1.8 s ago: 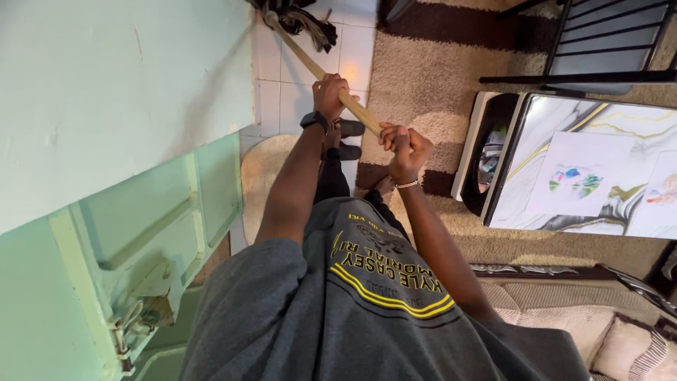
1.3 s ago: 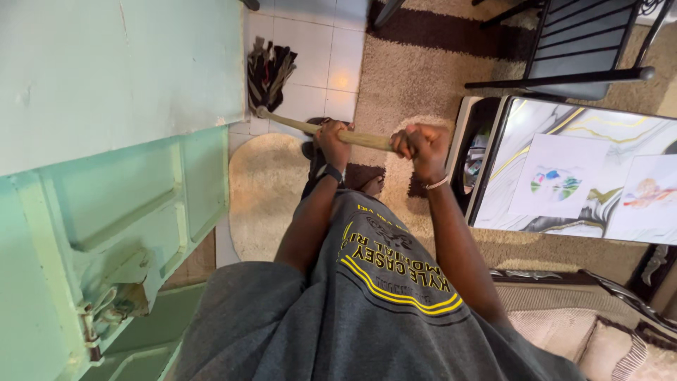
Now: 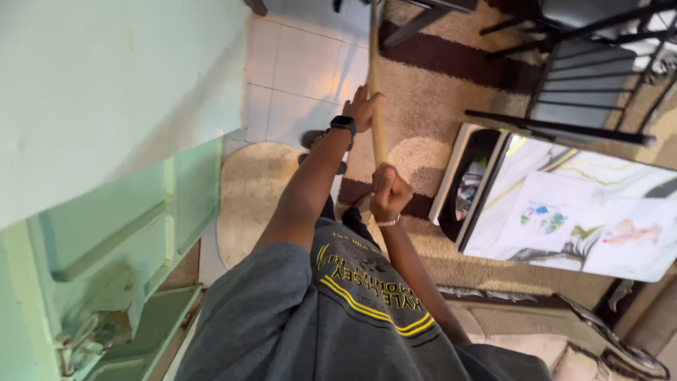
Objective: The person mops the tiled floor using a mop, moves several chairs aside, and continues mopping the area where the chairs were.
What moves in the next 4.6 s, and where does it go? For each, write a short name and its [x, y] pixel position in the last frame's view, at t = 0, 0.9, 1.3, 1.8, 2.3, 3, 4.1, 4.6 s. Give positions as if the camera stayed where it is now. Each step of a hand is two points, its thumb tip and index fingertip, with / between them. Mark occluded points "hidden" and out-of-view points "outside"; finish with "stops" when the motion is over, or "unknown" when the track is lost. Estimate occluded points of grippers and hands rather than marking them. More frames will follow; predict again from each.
string mop with wooden handle: [374, 74] [347, 141] [306, 134] [360, 181] [363, 244] [342, 180] [277, 233] [293, 292]
cream oval mat: [254, 196] [254, 196] [254, 196] [254, 196] [254, 196] [254, 196] [263, 239] [251, 311]
left hand: [377, 116]/[382, 98] [382, 163]/[378, 157] [346, 154]/[339, 150] [389, 174]/[381, 170] [389, 201]/[362, 184] [320, 252]/[314, 246] [287, 239]/[297, 242] [234, 351]/[245, 352]
right hand: [390, 171]/[379, 189] [498, 209]/[479, 218] [421, 192]/[417, 204] [441, 270]/[444, 283] [419, 275]/[422, 276] [430, 197]/[429, 189] [277, 235]/[277, 231] [293, 298]/[293, 296]

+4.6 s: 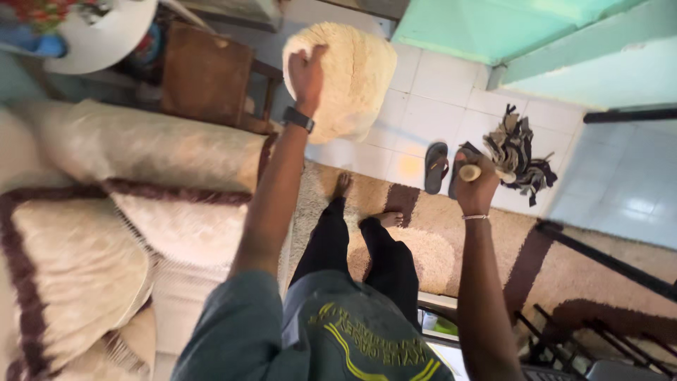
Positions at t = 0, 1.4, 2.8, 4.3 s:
string mop with wooden handle: [487, 164] [644, 266] outside [618, 258]
cream oval mat: [341, 79] [232, 74] [232, 74] hidden
left hand: [322, 51]/[312, 68] [575, 300]/[585, 283] [615, 235]/[626, 225] [500, 235]/[546, 242]
right hand: [461, 160]/[467, 162] [663, 368]/[643, 361] outside [557, 276]/[544, 265]

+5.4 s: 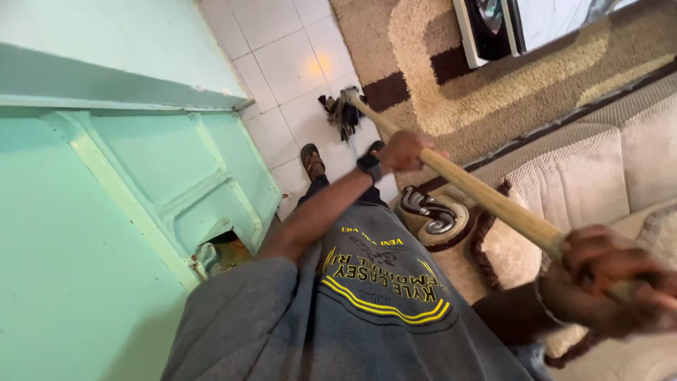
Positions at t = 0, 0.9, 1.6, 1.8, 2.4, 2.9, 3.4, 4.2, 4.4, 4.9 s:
string mop with wooden handle: [439, 164] [324, 110] [386, 152] [362, 130] [299, 90] [343, 138] [392, 160] [387, 164] [385, 133] [397, 8]
left hand: [442, 160]/[423, 161] [359, 127]/[348, 122] [416, 183]/[418, 176] [394, 163]/[391, 155] [341, 110]/[334, 107] [371, 142]/[360, 134] [413, 164]/[400, 154] [403, 161]/[392, 160] [397, 126]/[390, 126] [428, 32]/[415, 28]
right hand: [667, 308]/[631, 275] [401, 162]/[406, 184] [515, 224]/[505, 242] [495, 198]/[482, 212] [401, 132]/[401, 146] [417, 184]/[421, 195] [464, 222]/[471, 229] [466, 241]/[469, 244] [469, 193]/[479, 197] [490, 44]/[499, 59]

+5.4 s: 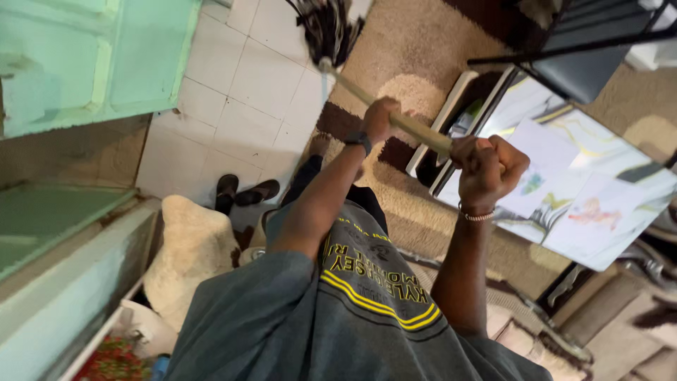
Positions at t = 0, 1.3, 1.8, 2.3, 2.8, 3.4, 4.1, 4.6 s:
string mop with wooden handle: [360, 93] [192, 217] [247, 198] [344, 75] [405, 62] [273, 108] [176, 188] [206, 196]
left hand: [413, 113]/[396, 120] [246, 206]/[243, 200] [301, 180]/[293, 172] [384, 90]/[376, 73] [462, 69]/[447, 65] [326, 107]/[325, 104] [235, 176]/[235, 170] [261, 169]/[252, 178]
right hand: [485, 144]/[479, 171] [323, 213]/[323, 225] [347, 224]/[361, 236] [474, 142]/[472, 167] [616, 76]/[599, 109] [402, 139]/[405, 157] [290, 185]/[300, 198] [319, 204]/[336, 216]

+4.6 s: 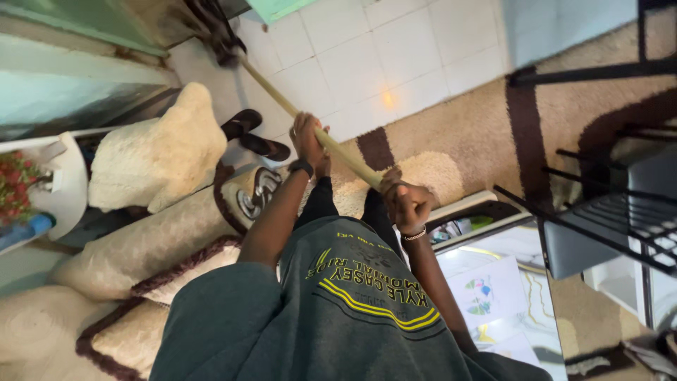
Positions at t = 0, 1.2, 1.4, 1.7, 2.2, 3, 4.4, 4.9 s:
string mop with wooden handle: [288, 107] [378, 78] [337, 81] [303, 74] [345, 117] [500, 117] [289, 115] [242, 89]
left hand: [329, 127]/[317, 127] [391, 103]/[388, 100] [360, 103]/[355, 99] [324, 89]/[319, 85] [375, 149]/[363, 131] [477, 149]/[485, 125] [325, 139]/[320, 132] [285, 115]/[282, 113]
right hand: [407, 188]/[401, 209] [510, 173]/[501, 180] [504, 170]/[495, 178] [477, 188]/[466, 191] [450, 189]/[451, 196] [568, 219]/[555, 232] [411, 173]/[412, 179] [422, 176]/[398, 195]

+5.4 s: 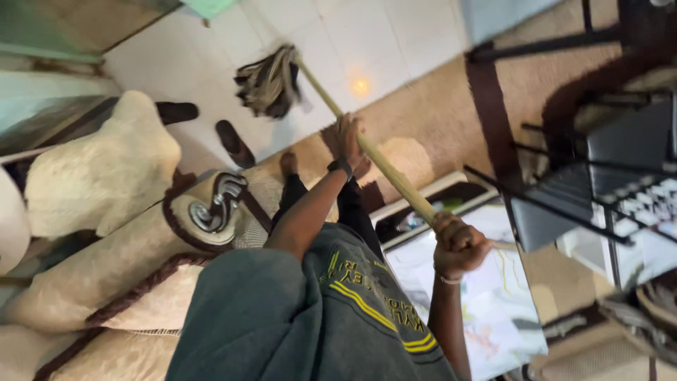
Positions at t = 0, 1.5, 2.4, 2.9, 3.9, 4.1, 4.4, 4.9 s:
string mop with wooden handle: [333, 108] [284, 73] [245, 96] [439, 103] [255, 135] [189, 110] [175, 102] [274, 138]
left hand: [361, 132]/[359, 120] [322, 103]/[320, 98] [280, 119]/[283, 118] [435, 138]/[442, 124] [298, 162]/[297, 155] [227, 138]/[231, 134] [225, 133]/[229, 132] [313, 159]/[313, 151]
right hand: [492, 239]/[458, 250] [417, 143]/[405, 165] [349, 195]/[353, 215] [478, 220]/[455, 238] [400, 202]/[387, 212] [328, 182]/[317, 196] [343, 191]/[331, 207] [422, 228]/[402, 244]

